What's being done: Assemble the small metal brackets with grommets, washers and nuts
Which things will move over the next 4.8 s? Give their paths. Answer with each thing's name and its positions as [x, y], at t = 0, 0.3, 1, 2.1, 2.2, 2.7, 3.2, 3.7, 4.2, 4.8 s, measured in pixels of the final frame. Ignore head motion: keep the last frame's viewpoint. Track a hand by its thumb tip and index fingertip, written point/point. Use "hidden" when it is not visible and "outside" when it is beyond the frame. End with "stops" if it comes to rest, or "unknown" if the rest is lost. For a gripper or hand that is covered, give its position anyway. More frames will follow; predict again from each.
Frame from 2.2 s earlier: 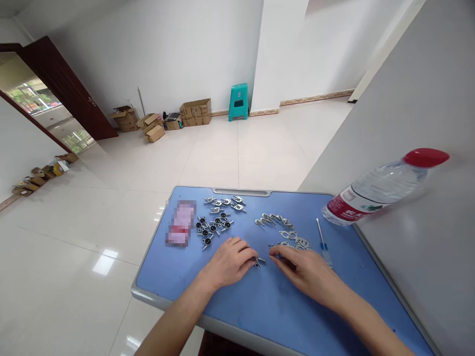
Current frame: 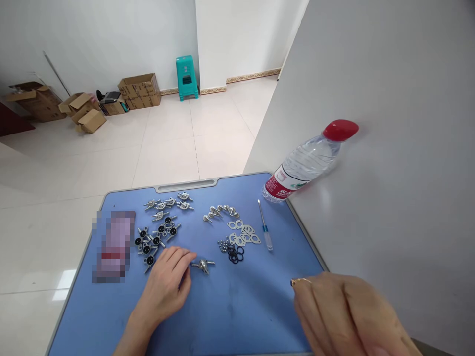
black rubber grommet ring: hidden hidden hidden hidden hidden [233, 248] [206, 279] [204, 276] [204, 270] [203, 268]
left hand: [185, 266]/[198, 258] [186, 265]/[198, 258] [184, 266]/[200, 258] [181, 265]/[195, 260] [182, 266]/[196, 261] [183, 264]/[194, 260] [201, 281]/[203, 286] [197, 274]/[201, 281] [193, 268]/[206, 265] [194, 273]/[204, 266]

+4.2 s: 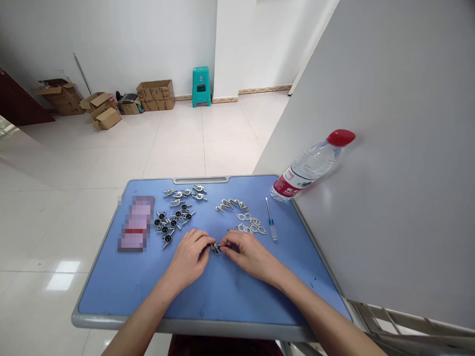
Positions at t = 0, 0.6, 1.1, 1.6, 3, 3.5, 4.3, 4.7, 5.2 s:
flat silver oval washer: hidden hidden hidden hidden [250, 229] [220, 258] [217, 249] stops
left hand: [207, 246]/[219, 244] [208, 250]/[217, 245] [212, 250]/[218, 248] [212, 249]/[218, 247] [208, 248]/[216, 244] [206, 247]/[216, 244] [205, 251]/[218, 247] [215, 251]/[219, 246] [215, 250]/[220, 246]
right hand: [225, 247]/[222, 253] [226, 243]/[222, 245] [227, 253]/[225, 255] [256, 222]/[253, 223] [256, 230]/[257, 232] [229, 258]/[223, 262] [222, 247]/[219, 251] [226, 243]/[222, 244] [229, 254]/[229, 256]

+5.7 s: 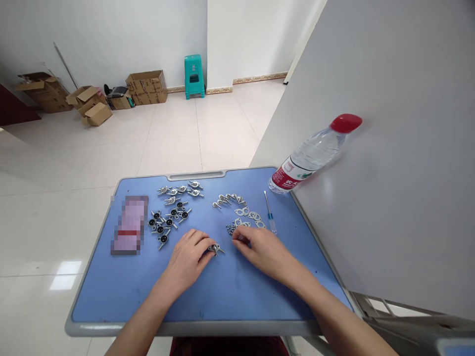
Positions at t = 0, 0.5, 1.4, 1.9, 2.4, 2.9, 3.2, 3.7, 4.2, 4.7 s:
right hand: [238, 241]/[234, 245] [230, 256]/[228, 258] [241, 229]/[237, 232] [239, 231]/[235, 235] [225, 250]/[220, 254] [227, 247]/[221, 254] [228, 248]/[222, 255] [227, 249]/[222, 257] [229, 247]/[220, 247] [238, 228]/[233, 239]

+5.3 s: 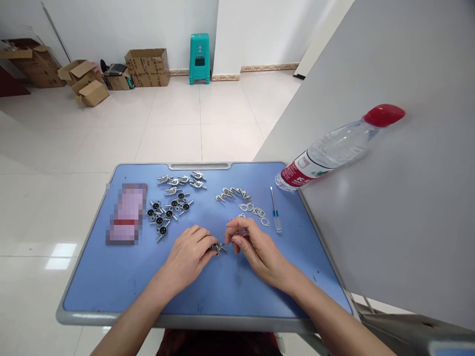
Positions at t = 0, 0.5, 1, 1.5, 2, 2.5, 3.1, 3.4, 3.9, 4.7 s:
small dark-handled screwdriver: [240, 234] [236, 240] [225, 244] [226, 244] [226, 244] [227, 242] [229, 247] [228, 242] [229, 243] [225, 244]
right hand: [235, 236]/[227, 229] [231, 240]/[222, 234] [229, 245]/[213, 230] [229, 242]/[218, 230] [231, 246]/[213, 232] [232, 243]/[217, 227] [225, 247]/[221, 243] [232, 246]/[218, 234] [232, 244]/[219, 231] [230, 244]/[221, 242]

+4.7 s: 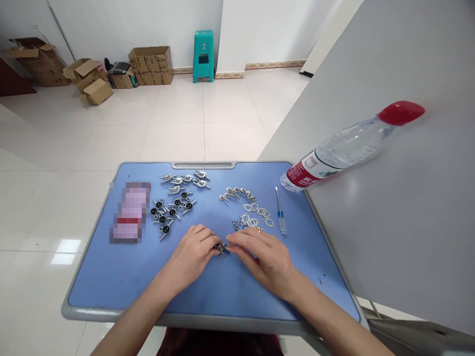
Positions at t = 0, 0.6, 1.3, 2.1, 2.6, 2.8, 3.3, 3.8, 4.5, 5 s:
small dark-handled screwdriver: [229, 244] [241, 242] [239, 241] hidden hidden hidden hidden [255, 236] [244, 252] [239, 254]
left hand: [220, 247]/[222, 248] [220, 249]/[221, 246] [216, 247]/[221, 246] [204, 245]/[225, 229] [214, 251]/[227, 236] [212, 251]/[221, 247] [214, 250]/[221, 253] [215, 251]/[221, 253] [211, 251]/[218, 249] [215, 253]/[219, 250]
right hand: [234, 244]/[226, 243] [230, 244]/[235, 243] [232, 242]/[231, 243] [252, 218]/[248, 221] [243, 231]/[239, 228] [243, 232]/[239, 229] [242, 231]/[238, 231] [241, 229]/[238, 235] [233, 243]/[229, 249] [229, 246]/[226, 252]

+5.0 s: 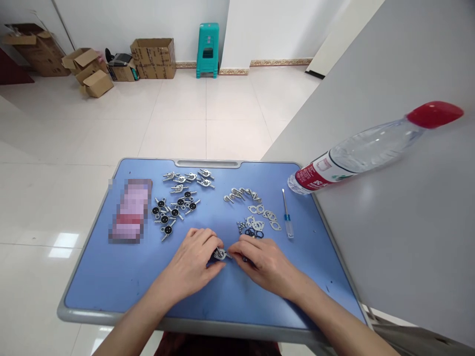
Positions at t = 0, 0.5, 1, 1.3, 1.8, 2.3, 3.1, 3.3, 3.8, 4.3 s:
small dark-handled screwdriver: [245, 259] [245, 262] [250, 254] [253, 248] [259, 239] [253, 242] [248, 250] [247, 251] hidden hidden
right hand: [235, 250]/[230, 255] [235, 252]/[231, 258] [237, 256]/[228, 262] [236, 257]/[226, 260] [249, 238]/[239, 243] [253, 244]/[244, 255] [245, 252]/[235, 255] [244, 255]/[234, 257] [234, 265]/[221, 255] [236, 261]/[221, 255]

